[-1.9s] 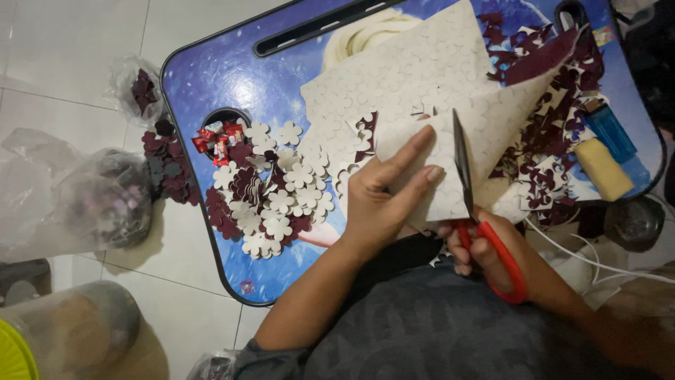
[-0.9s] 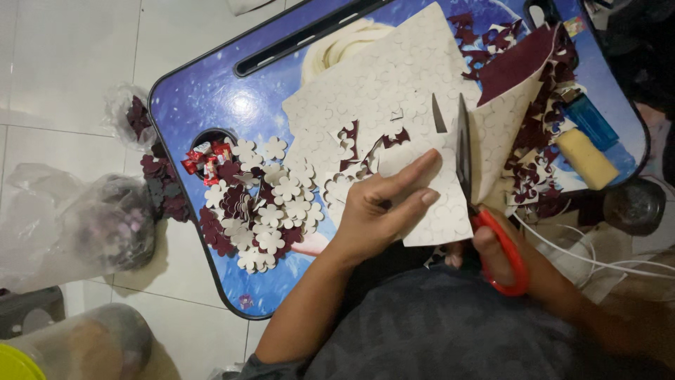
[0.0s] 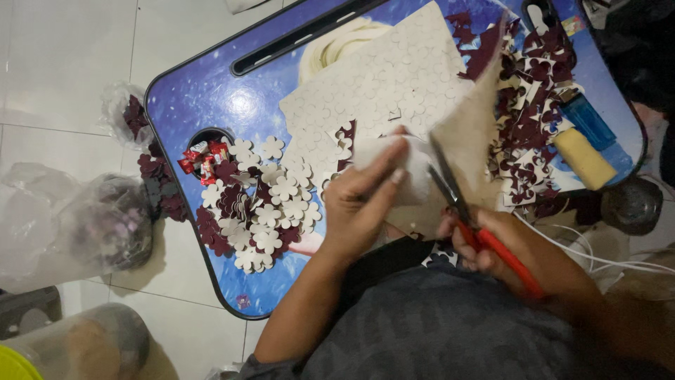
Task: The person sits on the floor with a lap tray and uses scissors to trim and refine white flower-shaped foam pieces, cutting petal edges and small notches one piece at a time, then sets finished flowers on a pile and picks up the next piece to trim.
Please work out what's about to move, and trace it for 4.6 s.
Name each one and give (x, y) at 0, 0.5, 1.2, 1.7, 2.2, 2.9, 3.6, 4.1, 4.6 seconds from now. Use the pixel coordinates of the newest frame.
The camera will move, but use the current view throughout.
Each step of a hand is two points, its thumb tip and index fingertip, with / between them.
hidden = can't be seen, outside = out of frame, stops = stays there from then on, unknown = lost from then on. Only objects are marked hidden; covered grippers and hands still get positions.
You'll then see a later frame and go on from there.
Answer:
red-handled scissors: (466, 216) (486, 235) (462, 200) (461, 197) (458, 200) (468, 190) (463, 240) (460, 222) (465, 216)
large maroon and white foam sheet: (469, 132) (448, 112) (499, 109) (496, 109) (498, 110) (480, 155) stops
small white foam piece with flower outlines: hidden hidden hidden hidden hidden (397, 145) (354, 121) (368, 118) (376, 119)
left hand: (400, 177)/(399, 143) (370, 170)/(372, 132) (408, 183)/(408, 148) (411, 184)/(412, 146) (413, 183)/(416, 146) (397, 191)/(376, 112) (353, 145)/(292, 114) (353, 142)/(362, 135) (369, 146)/(360, 127)
right hand: (475, 255)/(450, 239) (501, 276)/(482, 250) (477, 231)/(446, 232) (473, 229)/(463, 230) (468, 234)/(443, 229) (469, 214)/(450, 218) (460, 283)/(457, 251) (455, 253)/(458, 241) (463, 253)/(456, 239)

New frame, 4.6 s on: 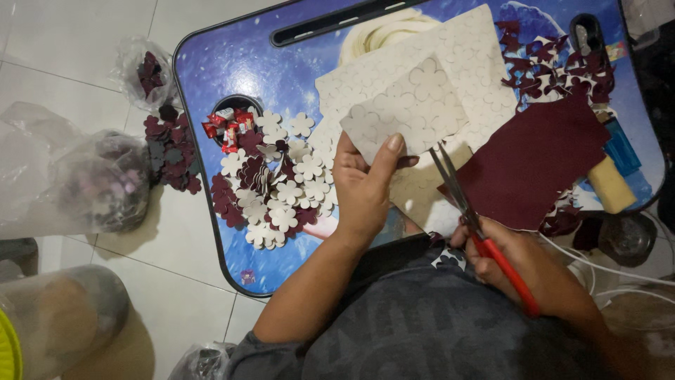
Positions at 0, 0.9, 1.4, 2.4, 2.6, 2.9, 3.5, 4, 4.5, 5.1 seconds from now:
red-handled scissors: (472, 225) (481, 210) (477, 210) (481, 216) (480, 216) (478, 214) (475, 221) (474, 226) (476, 220) (475, 216)
small white foam piece with flower outlines: (405, 114) (434, 131) (432, 129) (438, 168) (434, 171) (431, 170) (365, 133) (408, 137) (438, 146) (444, 139)
left hand: (394, 140)/(387, 120) (423, 158)/(414, 130) (421, 156)/(410, 130) (440, 171)/(429, 140) (440, 175)/(430, 144) (440, 172)/(430, 142) (369, 144)/(317, 91) (407, 148)/(399, 123) (434, 169)/(417, 117) (433, 167)/(414, 113)
right hand: (467, 260)/(459, 246) (481, 245)/(463, 234) (464, 240)/(469, 239) (469, 241)/(460, 231) (473, 245)/(461, 225) (461, 240)/(464, 239) (465, 246)/(454, 237) (463, 253)/(453, 240) (474, 249)/(461, 239) (469, 245)/(470, 246)

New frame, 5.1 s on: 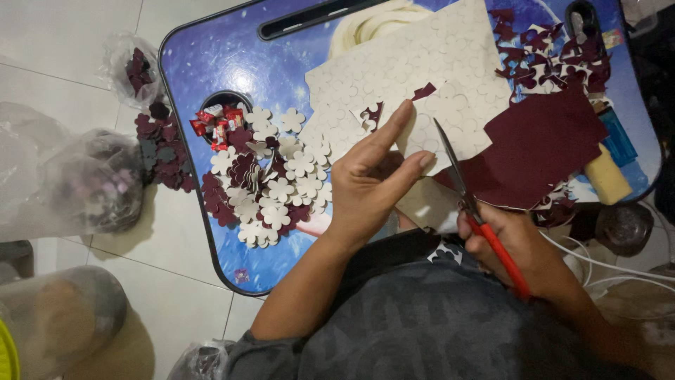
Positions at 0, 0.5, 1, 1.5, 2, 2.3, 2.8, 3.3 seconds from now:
red-handled scissors: (471, 209) (472, 206) (482, 202) (480, 200) (476, 200) (479, 197) (497, 283) (484, 203)
small white foam piece with flower outlines: (438, 132) (440, 128) (454, 160) (450, 158) (440, 159) (426, 148) (413, 139) (437, 155)
small maroon foam strip: hidden hidden hidden (491, 139) (460, 120) (441, 110) stops
left hand: (427, 161)/(407, 106) (413, 150)/(405, 113) (442, 175)/(442, 138) (442, 174)/(440, 134) (429, 164)/(434, 133) (418, 156)/(428, 143) (412, 143)/(393, 101) (432, 163)/(421, 125)
right hand: (466, 238)/(466, 239) (464, 234)/(465, 238) (481, 233)/(457, 221) (475, 227)/(461, 225) (469, 228)/(465, 231) (476, 233)/(459, 223) (481, 256)/(482, 281) (478, 246)/(462, 218)

